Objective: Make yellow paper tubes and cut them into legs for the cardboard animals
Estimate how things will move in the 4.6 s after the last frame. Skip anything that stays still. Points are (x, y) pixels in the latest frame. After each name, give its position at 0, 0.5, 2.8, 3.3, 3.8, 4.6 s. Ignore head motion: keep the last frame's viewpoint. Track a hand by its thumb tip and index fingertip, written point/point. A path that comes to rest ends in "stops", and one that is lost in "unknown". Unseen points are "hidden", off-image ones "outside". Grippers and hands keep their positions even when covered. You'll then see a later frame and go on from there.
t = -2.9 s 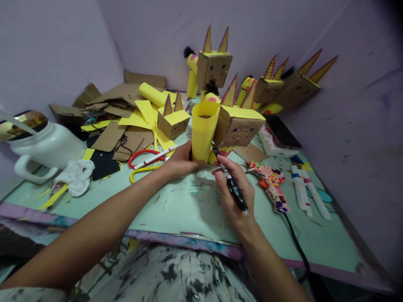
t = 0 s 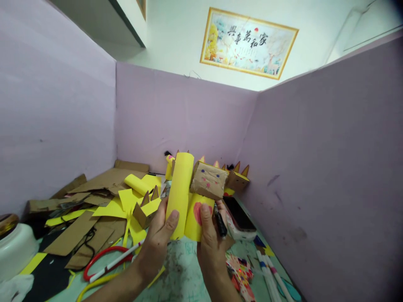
yellow paper tube: (180, 195) (179, 196) (164, 205) (162, 205) (165, 209) (175, 224)
black pen: (219, 221) (220, 222) hidden hidden (212, 189) (231, 209)
cardboard animal with yellow legs and pink heart: (207, 190) (207, 189) hidden (207, 186) (203, 181) (202, 180)
left hand: (178, 208)/(173, 187) (176, 207)/(173, 192) (166, 223)/(165, 209) (163, 222)/(163, 210) (165, 225)/(166, 211) (176, 241)/(179, 228)

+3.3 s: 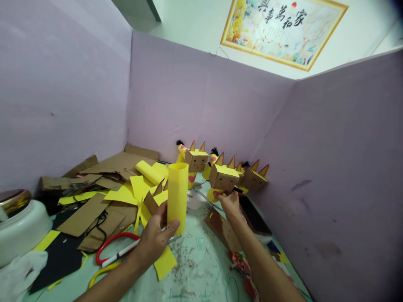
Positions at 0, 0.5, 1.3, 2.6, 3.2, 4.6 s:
yellow paper tube: (178, 198) (180, 202) (190, 220) (190, 243) stops
black pen: hidden (225, 184) (252, 210) (233, 259) (247, 259) (212, 189)
cardboard animal with yellow legs and pink heart: (223, 181) (216, 175) stops
left hand: (180, 217)/(177, 202) (181, 220)/(180, 204) (192, 238)/(193, 223) (199, 255)/(196, 240) (201, 258)/(197, 243) (197, 252)/(197, 238)
right hand: (218, 184)/(222, 181) (215, 178)/(217, 175) (232, 203)/(240, 197) (214, 249)/(213, 244) (224, 240)/(220, 246) (209, 187)/(215, 183)

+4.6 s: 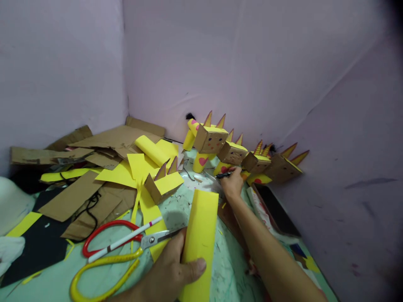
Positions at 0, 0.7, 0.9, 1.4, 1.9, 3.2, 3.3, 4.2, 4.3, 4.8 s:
black pen: (225, 174) outside outside outside outside outside outside outside outside outside
left hand: (208, 263)/(208, 236) (214, 269)/(205, 244) (215, 269)/(206, 243) (218, 272)/(206, 246) (219, 272)/(207, 243) (215, 268)/(206, 245) (215, 270)/(207, 245) (215, 266)/(205, 242) (215, 266)/(204, 243) (215, 271)/(202, 249)
right hand: (222, 172)/(229, 168) (281, 280)/(252, 271) (248, 272)/(236, 271) (230, 269)/(223, 268) (232, 267)/(222, 267) (237, 263)/(227, 263) (243, 264)/(231, 265) outside outside outside

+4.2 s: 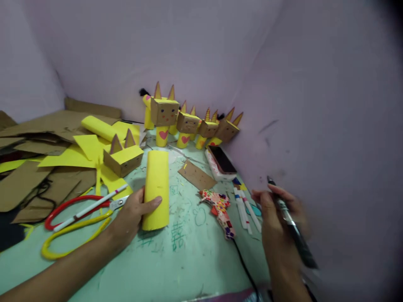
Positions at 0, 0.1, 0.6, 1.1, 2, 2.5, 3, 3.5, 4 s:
yellow paper tube: (156, 190) (154, 191) (152, 192) (161, 215) (164, 203) (158, 211) stops
black pen: (291, 223) (299, 227) (257, 220) (197, 197) (197, 199) (192, 204) (190, 208) (190, 208) (190, 212)
white marker with pink band: (91, 207) (91, 207) (91, 207) (91, 207) (133, 176) (157, 191) (152, 199) (154, 199) (154, 202)
left hand: (165, 198)/(162, 191) (166, 198)/(162, 191) (165, 200)/(161, 196) (162, 212)/(171, 211) (136, 182)/(136, 186) (162, 188)/(161, 184) (162, 187)/(152, 194) (161, 187)/(148, 194) (165, 186)/(166, 185)
right hand: (264, 193)/(266, 188) (279, 201)/(285, 195) (254, 209)/(252, 204) (168, 196)/(165, 185) (176, 188)/(168, 178) (168, 196)/(166, 184) (161, 213)/(168, 185) (161, 216)/(168, 185) (159, 217)/(165, 186)

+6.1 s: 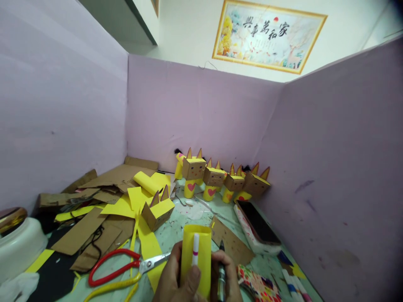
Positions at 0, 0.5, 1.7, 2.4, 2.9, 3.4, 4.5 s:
yellow paper tube: (196, 261) (196, 267) (192, 271) (195, 274) stops
black pen: hidden hidden outside outside outside outside (233, 290)
white marker with pink band: (195, 265) (193, 273) (187, 259) (190, 262) stops
left hand: (197, 261)/(195, 246) (196, 256)/(195, 244) (196, 241)/(191, 238) (196, 244)/(193, 240) (197, 244)/(194, 240) (197, 245)/(194, 239) (200, 247)/(195, 242)

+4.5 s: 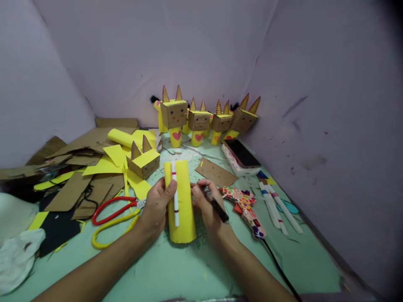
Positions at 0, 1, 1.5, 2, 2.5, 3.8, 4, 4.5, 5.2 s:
yellow paper tube: (179, 201) (199, 189) (203, 188) (204, 191) (210, 185) (209, 186) (208, 187) (208, 187) (198, 194)
black pen: (214, 203) (226, 197) (233, 199) (236, 194) (241, 192) (240, 195) (239, 195) (239, 196) (228, 200)
white marker with pink band: (175, 194) (197, 201) (197, 202) (192, 206) (194, 209) (194, 211) (193, 211) (193, 211) (183, 194)
left hand: (181, 180)/(180, 178) (197, 226)/(177, 240) (194, 231)/(188, 247) (187, 236)/(176, 248) (186, 239)/(174, 248) (185, 243)/(171, 250) (184, 245)/(171, 250) (184, 245)/(169, 251) (182, 229)/(167, 238)
right hand: (198, 184)/(197, 184) (211, 180)/(211, 181) (211, 176)/(212, 179) (215, 173)/(198, 181) (223, 168)/(205, 175) (219, 170)/(202, 177) (218, 170)/(202, 176) (219, 171)/(202, 176) (206, 179)/(196, 181)

